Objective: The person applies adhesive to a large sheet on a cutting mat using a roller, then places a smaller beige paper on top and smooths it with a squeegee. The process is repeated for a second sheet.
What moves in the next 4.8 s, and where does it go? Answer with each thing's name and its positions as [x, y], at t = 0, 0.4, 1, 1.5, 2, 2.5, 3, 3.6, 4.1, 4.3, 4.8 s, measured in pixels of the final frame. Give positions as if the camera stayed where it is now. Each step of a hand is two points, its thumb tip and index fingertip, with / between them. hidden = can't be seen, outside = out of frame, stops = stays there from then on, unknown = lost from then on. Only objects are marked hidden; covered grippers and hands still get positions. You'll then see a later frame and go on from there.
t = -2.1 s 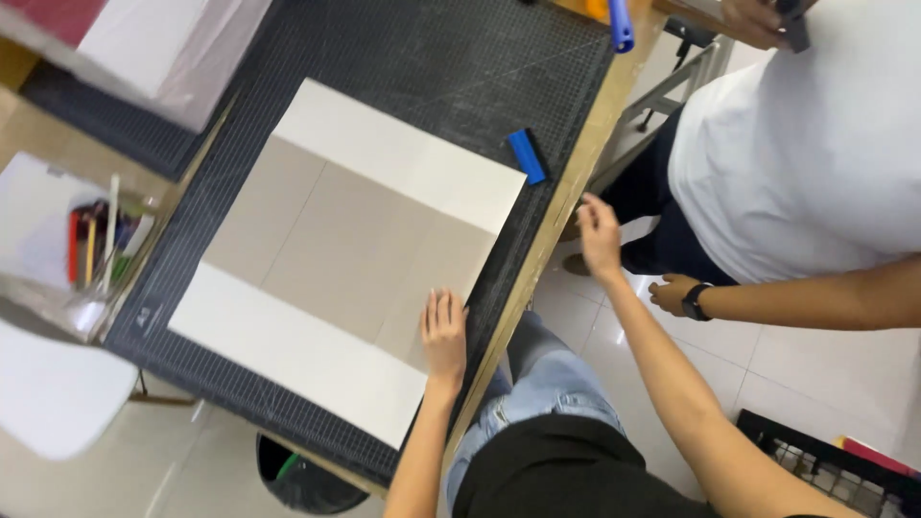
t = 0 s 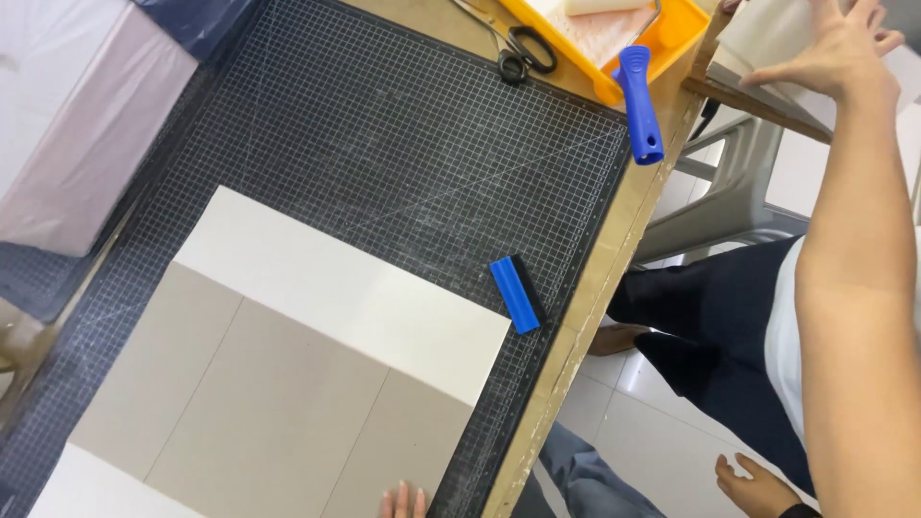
small beige cardboard panel: [799, 43] [813, 47] outside outside [350, 404] [334, 407] [329, 412] [334, 406] stops
small beige cardboard panel: hidden hidden outside outside [299, 478] [286, 492] [282, 499] [290, 489] stops
glue roller with blue handle: [635, 65] [635, 65] [635, 65] [635, 65] [635, 65] [635, 65] [635, 65] [635, 65] [647, 17] [606, 11] [662, 19]
right hand: [743, 86]/outside [746, 82]/outside outside/[426, 480] outside [398, 393]/[392, 367] [380, 398]/[372, 375] [375, 397]/[364, 373] [538, 172]/[578, 117] [654, 65]/[663, 17] [628, 48]/[613, 9] [699, 70]/[678, 25]

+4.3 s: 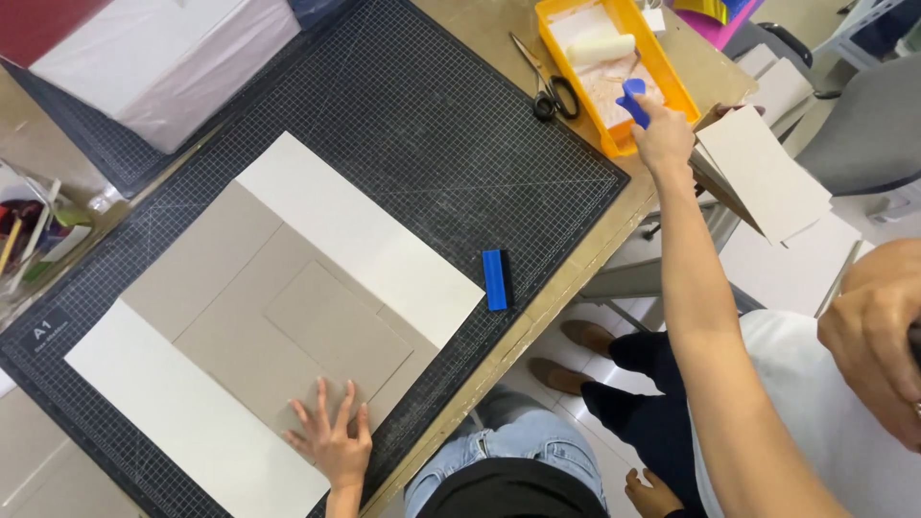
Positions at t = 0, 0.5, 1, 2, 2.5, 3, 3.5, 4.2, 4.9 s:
glue roller with blue handle: [632, 91] [668, 112] [657, 123] [641, 185] [394, 408] [349, 413] [323, 448] [291, 447] [265, 435]
left hand: [362, 402]/[351, 384] [362, 396]/[350, 378] [360, 398]/[348, 378] [384, 415]/[362, 398] [405, 432]/[360, 411] [407, 433]/[361, 413] [405, 435]/[359, 414] [403, 443]/[369, 421] [406, 439]/[378, 412]
right hand: [637, 125]/[634, 94] [678, 158]/[674, 121] [682, 155]/[657, 124] [602, 186]/[615, 146] [408, 461]/[394, 426] [351, 461]/[336, 427] [317, 493]/[301, 455] [284, 493]/[271, 455] [255, 476]/[246, 441]

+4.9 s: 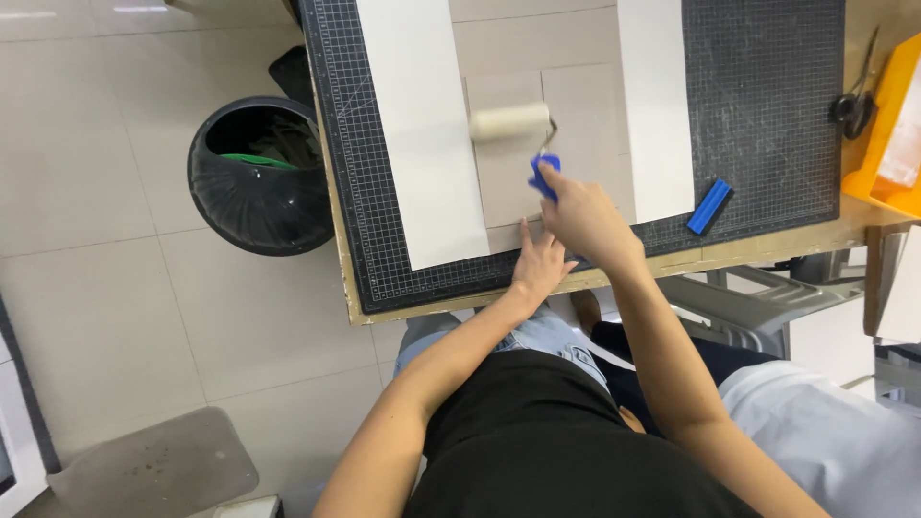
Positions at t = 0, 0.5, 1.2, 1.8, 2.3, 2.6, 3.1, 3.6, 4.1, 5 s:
glue roller with blue handle: [544, 164] [534, 150] [559, 270] [560, 268] [542, 125] [574, 127] [634, 232] [632, 215] [640, 267] [653, 257]
left hand: [577, 261]/[569, 224] [574, 261]/[567, 227] [435, 196]/[436, 175] [439, 190]/[431, 171] [465, 232]/[491, 211] stops
right hand: [540, 189]/[532, 156] [535, 198]/[529, 158] [555, 312]/[554, 269] [553, 308]/[556, 263] [544, 160]/[530, 134] [573, 167]/[564, 129] [627, 283]/[622, 242] [624, 265]/[625, 229] [632, 304]/[632, 270] [646, 295]/[643, 259]

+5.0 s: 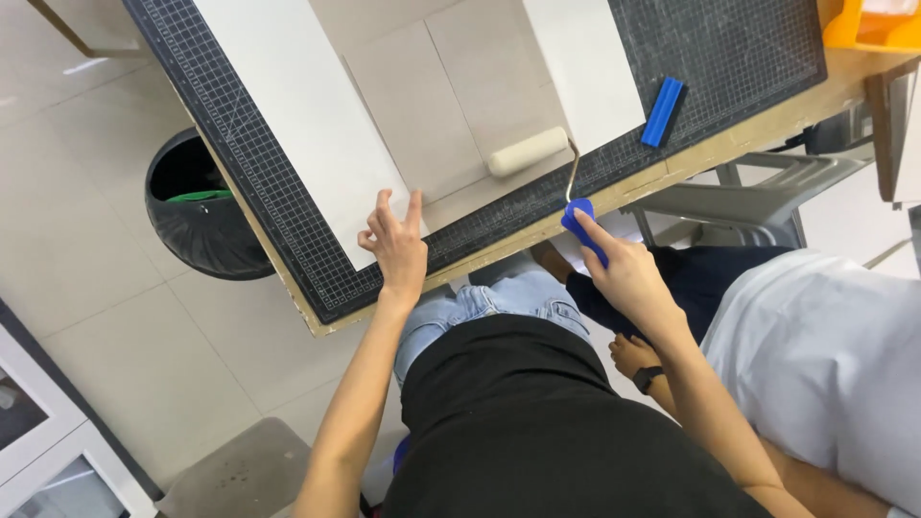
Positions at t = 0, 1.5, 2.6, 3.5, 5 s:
large white sheet with beige panels: [439, 72] [439, 72] [393, 85] [396, 92] [396, 92]
small beige cardboard panel: [498, 81] [498, 81] [460, 126] [474, 131] [533, 63]
glue roller with blue handle: [574, 206] [635, 175] [838, 95] stops
left hand: [395, 231]/[417, 196] [398, 238]/[417, 197] [368, 247]/[312, 207] [415, 176]/[434, 169] [443, 77]/outside
right hand: [582, 245]/[571, 207] [662, 210]/[653, 164] [530, 142]/[519, 121] [521, 130]/[513, 139] [536, 161]/[573, 99]

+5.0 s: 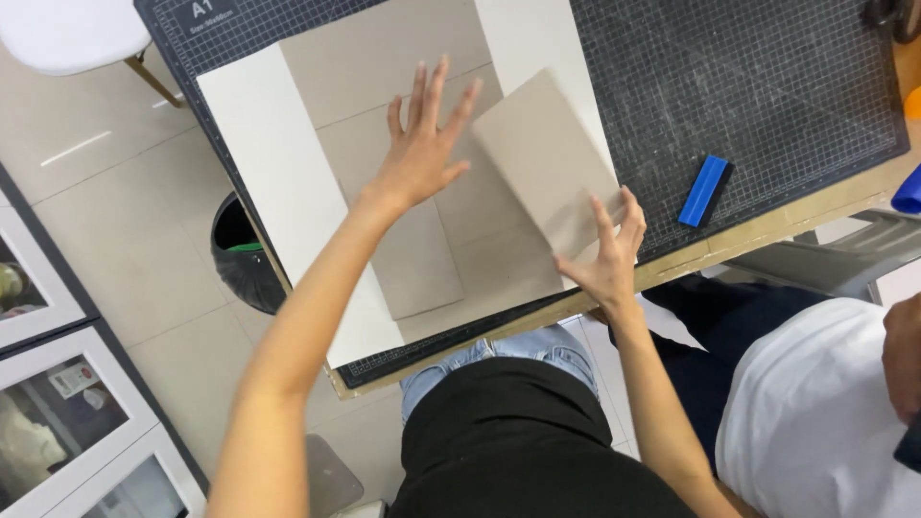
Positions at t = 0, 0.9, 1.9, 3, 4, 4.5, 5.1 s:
small beige cardboard panel: [550, 163] [549, 104] [560, 126] [564, 153] [563, 129] stops
small beige cardboard panel: [412, 252] [412, 252] [412, 252] [412, 252] [344, 305] [312, 318] [296, 215]
left hand: [461, 172]/[476, 98] [495, 126]/[503, 69] [501, 108]/[505, 73] [432, 138]/[431, 114] [309, 306]/[367, 320] [260, 357]/[318, 316] [352, 251]/[271, 223]
right hand: [552, 254]/[591, 199] [533, 197]/[575, 152] [547, 193]/[577, 155] [550, 205]/[562, 163] [366, 365]/[353, 273] [357, 313]/[307, 296] [335, 163]/[313, 137]

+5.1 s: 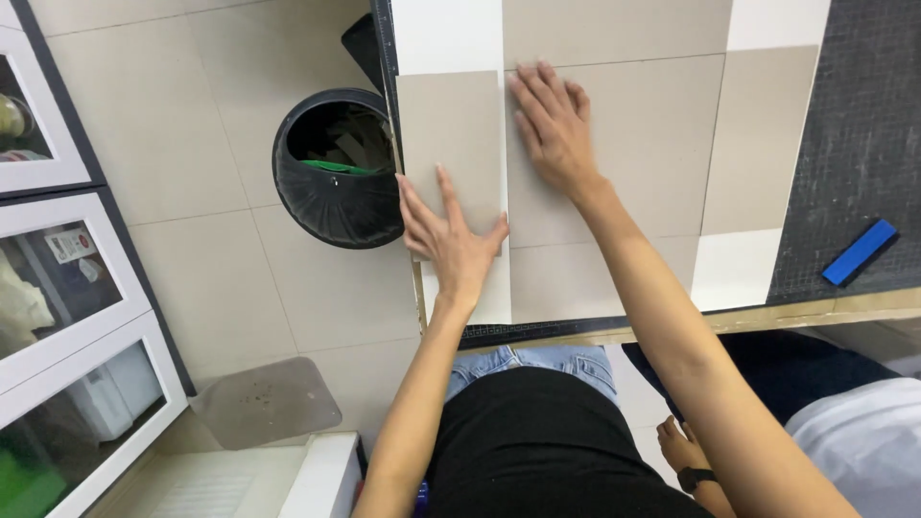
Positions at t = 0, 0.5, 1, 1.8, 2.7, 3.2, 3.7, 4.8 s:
left hand: [505, 219]/[439, 166] [511, 209]/[448, 159] [512, 208]/[450, 160] [514, 211]/[452, 162] [516, 219]/[456, 168] [510, 104]/[483, 66] [516, 83]/[482, 44] [469, 223]/[431, 202]
right hand: [523, 115]/[511, 78] [501, 118]/[497, 87] [501, 117]/[497, 85] [502, 122]/[501, 92] [503, 122]/[509, 108] [604, 99]/[602, 68] [733, 72]/[806, 60] [804, 194]/[814, 198]

